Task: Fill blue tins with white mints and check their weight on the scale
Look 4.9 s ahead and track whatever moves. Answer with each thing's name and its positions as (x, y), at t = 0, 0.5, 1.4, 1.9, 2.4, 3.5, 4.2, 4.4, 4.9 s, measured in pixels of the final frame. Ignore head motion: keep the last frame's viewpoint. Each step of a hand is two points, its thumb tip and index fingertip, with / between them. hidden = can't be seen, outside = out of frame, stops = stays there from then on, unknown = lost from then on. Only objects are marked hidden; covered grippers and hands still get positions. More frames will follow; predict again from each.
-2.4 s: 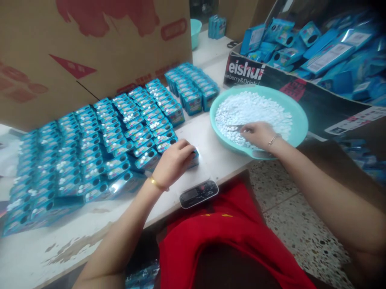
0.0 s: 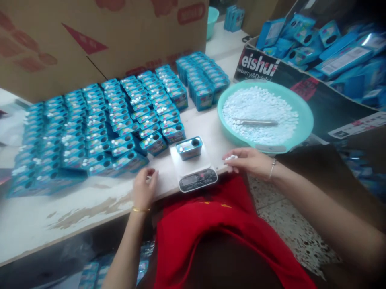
blue mint tin: (189, 149) (189, 149) (189, 149) (189, 149) (189, 149) (189, 149) (189, 149) (190, 145) (201, 101)
left hand: (157, 172)/(156, 173) (158, 180)/(159, 179) (158, 178)/(158, 179) (158, 178)/(158, 178) (158, 178)/(158, 178) (158, 178)/(158, 178) (191, 160)/(191, 142) (196, 150)/(198, 131) (208, 99)/(208, 91)
right hand: (223, 162)/(224, 160) (195, 143)/(191, 141) (242, 136)/(243, 131) (242, 121)/(243, 122) (192, 142)/(189, 141) (193, 133)/(199, 133) (215, 148)/(218, 151) (219, 154)/(220, 158) (222, 156)/(222, 161)

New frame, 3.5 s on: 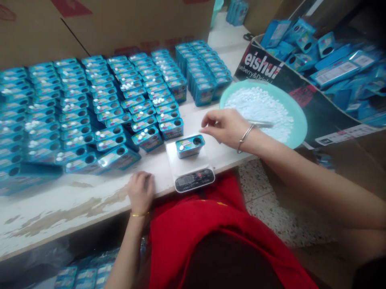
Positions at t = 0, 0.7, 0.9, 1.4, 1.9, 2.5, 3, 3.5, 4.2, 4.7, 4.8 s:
blue mint tin: (190, 146) (190, 146) (190, 143) (202, 96) (204, 101) stops
blue mint tin: (178, 92) (178, 92) (178, 92) (178, 92) (178, 86) (192, 137) (187, 145) stops
left hand: (152, 177)/(152, 177) (193, 160)/(195, 141) (198, 149)/(202, 129) (210, 94)/(211, 86) (182, 83)/(181, 84) (198, 139)/(191, 141) (182, 143)/(178, 137) (155, 176)/(153, 175) stops
right hand: (198, 130)/(204, 131) (219, 148)/(220, 151) (221, 154)/(220, 158) (222, 156)/(220, 161) (220, 155)/(219, 162) (238, 136)/(238, 127) (245, 134)/(240, 132) (251, 119)/(252, 116) (197, 139)/(189, 140) (236, 126)/(236, 122) (240, 134)/(239, 132)

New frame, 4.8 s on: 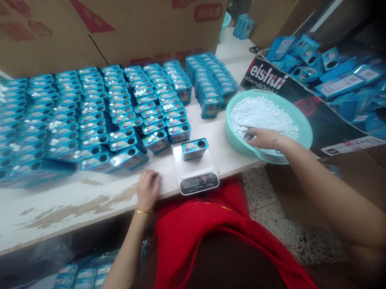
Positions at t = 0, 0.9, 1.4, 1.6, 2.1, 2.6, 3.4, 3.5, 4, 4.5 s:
blue mint tin: (195, 149) (195, 149) (195, 149) (195, 149) (195, 149) (201, 135) (214, 112) stops
blue mint tin: (184, 94) (184, 94) (184, 94) (184, 94) (184, 94) (184, 94) (182, 87) (183, 89) (197, 106) (198, 146)
left hand: (159, 176)/(159, 177) (160, 176)/(159, 176) (159, 176)/(159, 176) (160, 176)/(159, 176) (160, 176)/(159, 176) (204, 136)/(206, 126) (188, 85)/(187, 82) (187, 86)/(186, 86) (203, 103)/(194, 104) (204, 147)/(199, 138)
right hand: (245, 140)/(244, 138) (207, 141)/(204, 142) (224, 123)/(221, 121) (257, 123)/(255, 123) (251, 129)/(251, 134) (254, 125)/(248, 138) (258, 129)/(249, 139) (257, 129)/(248, 139) (255, 133)/(247, 141) (252, 135)/(246, 142)

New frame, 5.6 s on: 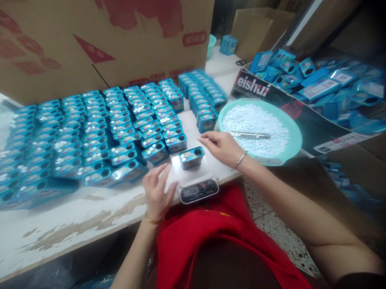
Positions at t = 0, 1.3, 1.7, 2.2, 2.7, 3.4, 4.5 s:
left hand: (174, 182)/(171, 168) (162, 191)/(160, 185) stops
right hand: (200, 140)/(200, 144) (248, 133)/(244, 135) (202, 148)/(199, 150) (200, 136)/(202, 141) (199, 144)/(204, 147) (201, 140)/(201, 139) (244, 134)/(248, 136)

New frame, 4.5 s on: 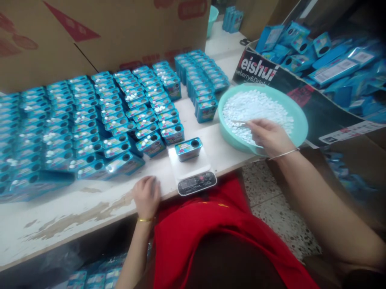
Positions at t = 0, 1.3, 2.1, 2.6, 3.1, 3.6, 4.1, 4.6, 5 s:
blue mint tin: (189, 149) (199, 146) (190, 106) (181, 92) (183, 95) stops
blue mint tin: (173, 90) (173, 90) (173, 90) (170, 86) (166, 82) (182, 75) (192, 148) stops
left hand: (158, 183)/(156, 178) (192, 152)/(197, 146) (191, 113)/(184, 97) (182, 93)/(178, 86) (173, 77)/(173, 81) (179, 68)/(179, 71) (200, 150)/(197, 142) (154, 179)/(152, 177) (154, 183)/(153, 179)
right hand: (245, 124)/(249, 126) (214, 138)/(209, 145) (235, 136)/(226, 139) (244, 137)/(233, 140) (243, 137)/(234, 141) (234, 152)/(231, 151) (223, 169)/(221, 165) (218, 161)/(217, 161) (198, 141)/(195, 143)

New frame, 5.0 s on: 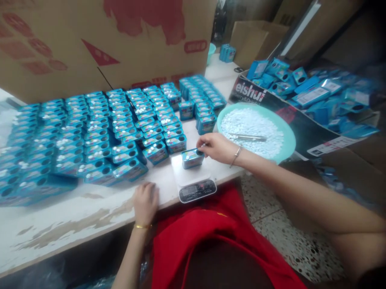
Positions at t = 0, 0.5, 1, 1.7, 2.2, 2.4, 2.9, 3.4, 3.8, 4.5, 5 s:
blue mint tin: (193, 159) (193, 159) (193, 159) (193, 159) (193, 159) (193, 159) (193, 159) (195, 155) (198, 154) (187, 112) (188, 111)
blue mint tin: (174, 101) (174, 101) (174, 101) (174, 101) (174, 101) (174, 101) (174, 101) (174, 101) (174, 101) (174, 101) (172, 91)
left hand: (157, 189)/(156, 185) (157, 189)/(156, 185) (157, 188)/(157, 186) (157, 188)/(156, 185) (158, 188)/(156, 185) (158, 188)/(156, 185) (170, 173)/(169, 164) (192, 153)/(193, 155) (207, 156)/(206, 146) (192, 107)/(190, 101) (178, 94)/(178, 94)
right hand: (201, 149)/(198, 151) (195, 145)/(193, 141) (238, 148)/(236, 145) (207, 141)/(204, 142) (200, 138)/(198, 137) (221, 129)/(218, 133) (221, 162)/(221, 164) (220, 163)/(220, 167) (223, 160)/(222, 167) (224, 157)/(224, 167) (219, 161)/(220, 170)

